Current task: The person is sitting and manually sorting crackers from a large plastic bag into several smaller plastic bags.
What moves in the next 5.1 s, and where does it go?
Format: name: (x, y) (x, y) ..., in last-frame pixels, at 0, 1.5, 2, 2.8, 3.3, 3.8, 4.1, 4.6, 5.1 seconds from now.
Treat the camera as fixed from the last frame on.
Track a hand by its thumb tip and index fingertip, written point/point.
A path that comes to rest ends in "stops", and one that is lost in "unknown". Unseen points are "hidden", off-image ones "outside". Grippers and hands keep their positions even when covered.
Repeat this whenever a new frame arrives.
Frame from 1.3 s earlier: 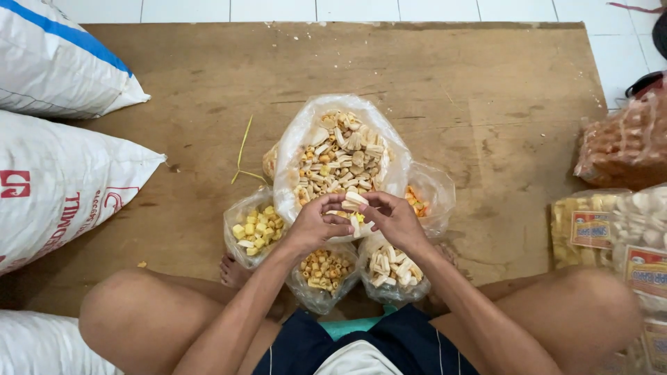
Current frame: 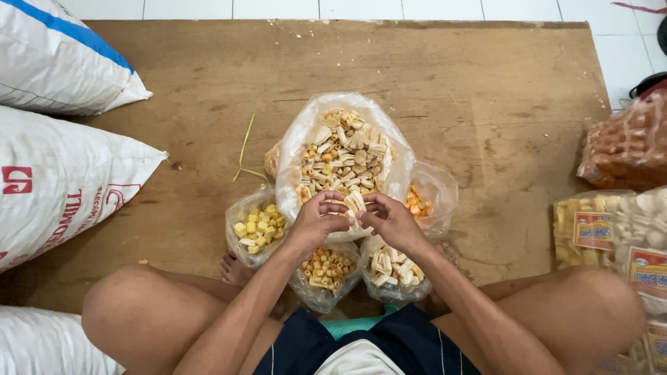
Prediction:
small plastic bag of white crackers: (395, 271) (395, 271) (395, 271) (394, 260) stops
handful of white ridged crackers: (354, 204) (357, 203) (370, 216) hidden hidden hidden hidden hidden hidden
left hand: (351, 223)/(342, 196) (348, 213)/(338, 190) (359, 228)/(356, 201) (369, 304)/(368, 283) (382, 306)/(367, 280) (388, 289)/(374, 283) (388, 298)/(377, 282) (388, 310)/(376, 284) (379, 311)/(365, 280)
right hand: (359, 215)/(358, 198) (358, 212)/(360, 193) (372, 228)/(371, 206) (424, 265)/(439, 255) (417, 256)/(420, 255) (422, 247)/(424, 248) (422, 248)/(425, 247) (427, 253)/(431, 252) (429, 254)/(435, 252)

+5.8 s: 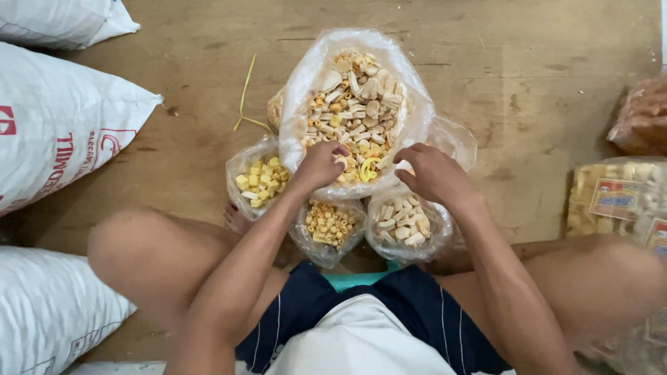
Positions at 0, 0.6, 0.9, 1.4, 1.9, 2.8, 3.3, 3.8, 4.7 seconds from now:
bright yellow curly cracker: (368, 169) (368, 169) (368, 169) (368, 169) (368, 169) (366, 154) (364, 142) (394, 171) (403, 218)
left hand: (344, 171)/(350, 159) (364, 167)/(365, 137) (408, 214)/(392, 186) (387, 203)/(371, 178) (344, 205)/(336, 163) (340, 172)/(337, 144) (343, 157)/(348, 108) (352, 160)/(346, 140) (321, 166)/(308, 138)
right hand: (398, 174)/(397, 165) (391, 176)/(386, 158) (399, 216)/(393, 206) (395, 213)/(393, 205) (431, 192)/(425, 174) (371, 176)/(372, 172) (390, 138)/(380, 136) (403, 162)/(398, 155) (353, 181)/(335, 158)

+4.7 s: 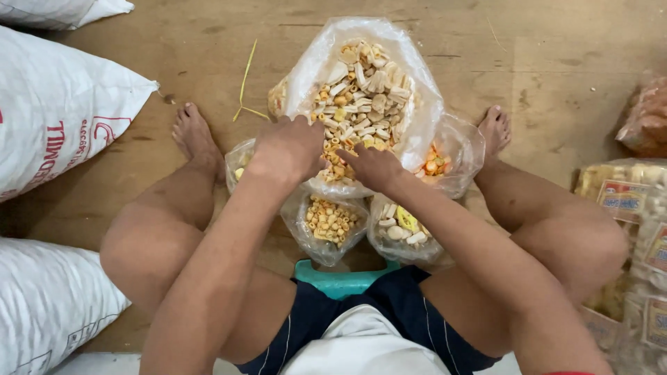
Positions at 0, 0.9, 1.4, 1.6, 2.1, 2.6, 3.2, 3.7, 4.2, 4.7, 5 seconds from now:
left hand: (326, 164)/(313, 134) (317, 154)/(311, 135) (318, 153)/(312, 133) (319, 157)/(312, 132) (338, 149)/(341, 115) (397, 160)/(401, 138) (354, 141)/(356, 129) (345, 124)/(347, 116) (328, 123)/(328, 112) (328, 128)/(332, 118) (332, 134)/(330, 122)
right hand: (357, 178)/(340, 154) (355, 160)/(348, 153) (344, 177)/(342, 158) (351, 172)/(348, 165) (359, 148)/(363, 139) (397, 149)/(401, 141) (448, 158)/(443, 128) (379, 129)/(368, 106) (345, 126)/(343, 105) (338, 141)/(337, 123) (344, 150)/(340, 131)

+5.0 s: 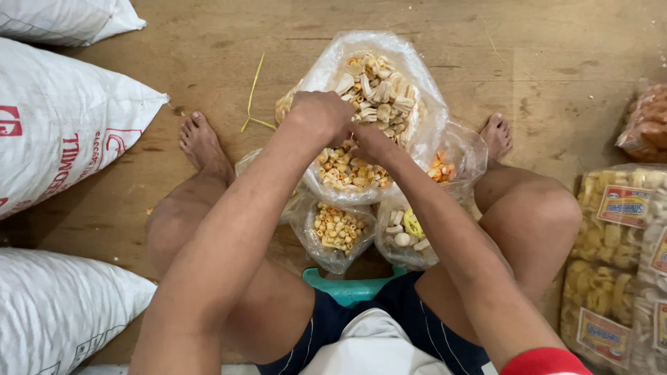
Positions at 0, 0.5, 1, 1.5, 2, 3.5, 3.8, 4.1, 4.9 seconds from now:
left hand: (340, 141)/(338, 130) (337, 149)/(340, 148) (334, 143)/(335, 148) (364, 137)/(352, 130) (417, 156)/(412, 152) (404, 124)/(404, 102) (435, 87)/(424, 67) (407, 27)/(409, 52) (383, 41)/(382, 42)
right hand: (350, 157)/(346, 139) (370, 165)/(356, 152) (359, 164)/(353, 157) (403, 185)/(394, 181) (422, 187)/(421, 156) (453, 194)/(434, 160) (427, 153)/(415, 137) (383, 142)/(383, 142) (363, 142)/(356, 138)

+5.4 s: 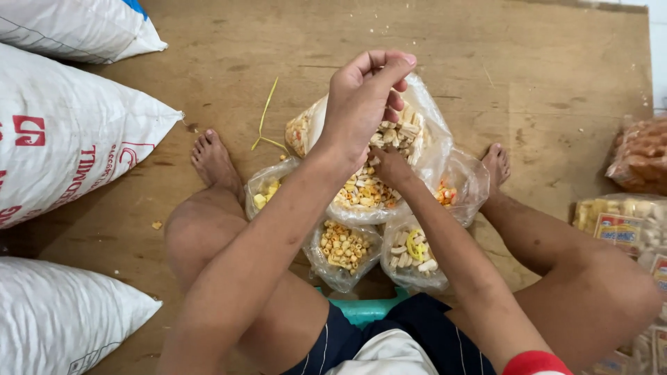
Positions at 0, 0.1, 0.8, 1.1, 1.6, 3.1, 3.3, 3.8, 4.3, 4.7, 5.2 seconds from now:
left hand: (412, 63)/(408, 67) (403, 62)/(401, 66) (409, 67)/(406, 64) (420, 79)/(416, 77) (429, 162)/(417, 150) (347, 185)/(349, 184) (344, 186)/(349, 184) (357, 207)/(367, 207) (350, 260)/(352, 264) (340, 209)/(343, 217) (351, 196)/(353, 203)
right hand: (377, 166)/(368, 154) (373, 167)/(372, 159) (378, 168)/(376, 155) (378, 164)/(375, 155) (434, 208)/(426, 206) (410, 191)/(403, 179) (410, 189)/(403, 177) (426, 187)/(421, 172) (401, 186)/(389, 188) (373, 205)/(356, 204) (368, 197)/(366, 193)

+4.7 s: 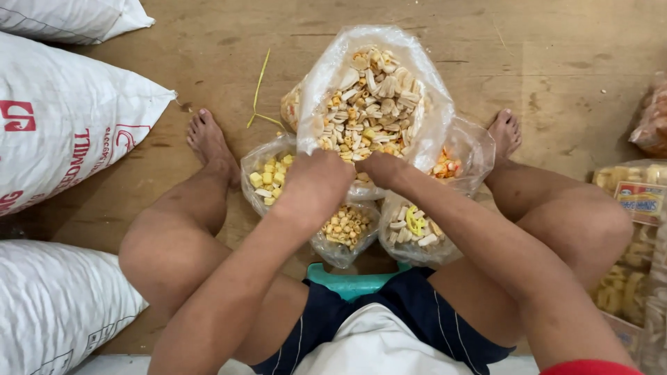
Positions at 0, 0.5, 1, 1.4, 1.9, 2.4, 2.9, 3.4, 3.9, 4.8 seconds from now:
handful of small orange ring crackers: hidden hidden hidden hidden hidden (410, 127) (404, 118) (366, 206) (343, 229) hidden
left hand: (327, 185)/(331, 193) (338, 172)/(342, 179) (355, 159)/(355, 167) (360, 168)/(347, 167) (339, 171)/(336, 164) (407, 123)/(397, 101) (405, 124)/(402, 107) (352, 219)/(355, 207) (323, 267)/(330, 247) (329, 166)/(336, 157)
right hand: (370, 180)/(353, 180) (365, 173)/(364, 168) (360, 181)/(358, 172) (356, 189)/(353, 176) (361, 184)/(359, 168) (408, 143)/(413, 122) (402, 135)/(398, 112) (374, 222)/(361, 210) (358, 265)/(337, 244) (345, 151)/(334, 125)

